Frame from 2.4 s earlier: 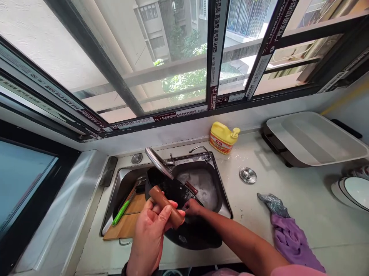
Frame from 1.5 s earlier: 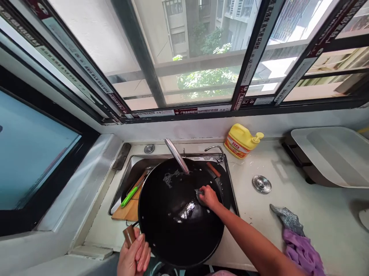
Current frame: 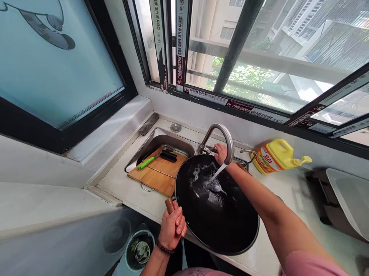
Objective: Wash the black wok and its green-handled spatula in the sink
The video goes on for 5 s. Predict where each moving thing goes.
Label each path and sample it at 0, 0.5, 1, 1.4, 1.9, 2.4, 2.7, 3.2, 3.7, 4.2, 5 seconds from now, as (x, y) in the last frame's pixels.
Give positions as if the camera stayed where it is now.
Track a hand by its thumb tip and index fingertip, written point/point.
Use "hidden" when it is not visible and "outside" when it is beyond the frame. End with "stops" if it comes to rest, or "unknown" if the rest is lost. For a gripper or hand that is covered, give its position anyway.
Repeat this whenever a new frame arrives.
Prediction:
black wok with wooden handle: (217, 204) (214, 203) (213, 201) (210, 197) (211, 193) (213, 192) (214, 192) (215, 193) (212, 193) (215, 190) (214, 184)
steel wool scourer: (214, 186) (211, 170) (202, 190) (206, 176) (211, 188) (216, 203) (200, 168) (203, 168) (201, 154) (204, 203) (187, 171)
left hand: (182, 206)/(176, 212) (183, 205)/(176, 212) (182, 203)/(175, 212) (184, 198)/(176, 206) (187, 194)/(177, 201) (190, 192)/(179, 197) (188, 193)/(177, 198) (189, 192)/(178, 197) (187, 192)/(177, 198) (200, 191)/(189, 196) (205, 188)/(191, 193)
right hand: (213, 160)/(213, 156) (210, 174)/(209, 168) (202, 198)/(199, 194) (202, 186)/(199, 182) (207, 198)/(204, 193) (212, 216)/(207, 212) (194, 191)/(190, 178) (191, 192)/(191, 179) (190, 170)/(193, 159) (202, 213)/(196, 209) (179, 193)/(176, 178)

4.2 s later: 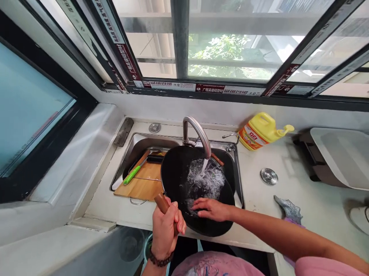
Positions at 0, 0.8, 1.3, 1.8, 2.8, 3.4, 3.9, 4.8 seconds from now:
black wok with wooden handle: (197, 192) (193, 189) (183, 192) (184, 192) (176, 192) (176, 190) (177, 191) (177, 194)
steel wool scourer: (191, 206) (160, 180) (162, 195) (176, 196) (192, 218) (154, 191) (197, 176) hidden
left hand: (180, 200)/(171, 207) (179, 200)/(167, 209) (159, 209)/(149, 216) (164, 207)/(154, 213) (152, 211)/(141, 218) (148, 208)/(141, 217) (161, 203)/(154, 209) (179, 219)/(172, 223)
right hand: (198, 210)/(192, 206) (170, 198)/(163, 184) (168, 205)/(161, 192) (179, 202)/(174, 191) (197, 221)/(187, 218) (159, 208)/(154, 190) (200, 182)/(195, 175) unknown

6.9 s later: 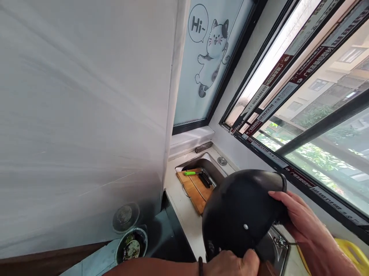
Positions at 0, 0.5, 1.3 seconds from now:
black wok with wooden handle: (242, 211) (214, 181) (210, 189)
steel wool scourer: (247, 211) (241, 205) (222, 223)
right hand: (265, 193)/(268, 194) (240, 192)/(240, 191) (225, 213)/(222, 217)

